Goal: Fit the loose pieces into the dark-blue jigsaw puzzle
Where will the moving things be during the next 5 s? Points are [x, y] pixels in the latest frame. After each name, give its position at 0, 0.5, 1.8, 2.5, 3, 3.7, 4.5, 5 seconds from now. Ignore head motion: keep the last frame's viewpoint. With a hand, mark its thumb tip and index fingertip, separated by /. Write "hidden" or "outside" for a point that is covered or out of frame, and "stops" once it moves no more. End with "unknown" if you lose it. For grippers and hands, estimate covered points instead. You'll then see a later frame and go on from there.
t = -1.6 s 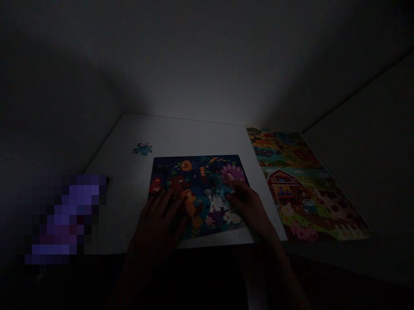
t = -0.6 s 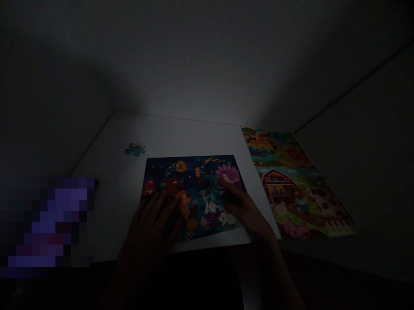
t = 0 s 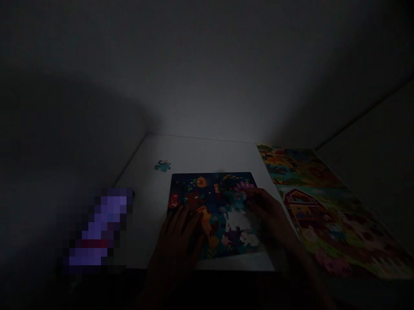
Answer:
teal jigsaw piece: [162, 167] [162, 167] [162, 167] [162, 167] [162, 167] [162, 167] [201, 162] [250, 189]
teal and white jigsaw piece: [164, 163] [164, 163] [232, 208] [231, 214] [229, 215] [232, 224] hidden hidden
right hand: [245, 198]/[242, 190] [187, 157]/[185, 153] [232, 210]/[231, 209] [230, 215]/[228, 214] [232, 219]/[228, 216] [239, 238]/[230, 226] [199, 167]/[204, 157] [247, 192]/[245, 184]

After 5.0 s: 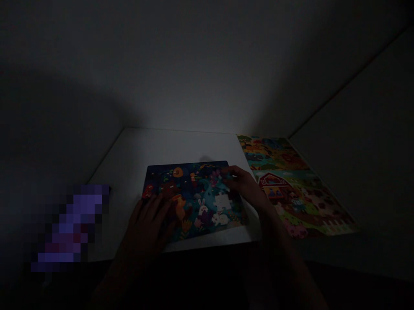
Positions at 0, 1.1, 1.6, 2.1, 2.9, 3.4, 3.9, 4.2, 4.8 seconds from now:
teal jigsaw piece: [226, 176] [223, 196] [220, 197] hidden hidden hidden hidden hidden hidden
dark-blue jigsaw puzzle: [190, 198] [190, 198] [190, 198] [190, 198] [196, 203] [199, 203] [217, 207] [220, 209] [214, 208]
left hand: [175, 222]/[175, 201] [209, 221]/[212, 210] [208, 222]/[212, 210] [208, 222]/[212, 210] [178, 213]/[183, 198] [182, 217]/[185, 198] [201, 224]/[200, 203] [208, 227]/[204, 205] [190, 220]/[202, 210]
right hand: [224, 179]/[223, 172] [228, 200]/[225, 189] [226, 203]/[223, 197] [217, 223]/[221, 199] [216, 219]/[221, 197] [226, 225]/[231, 203] [242, 229]/[241, 211] [253, 240]/[242, 232] [265, 187]/[264, 175]

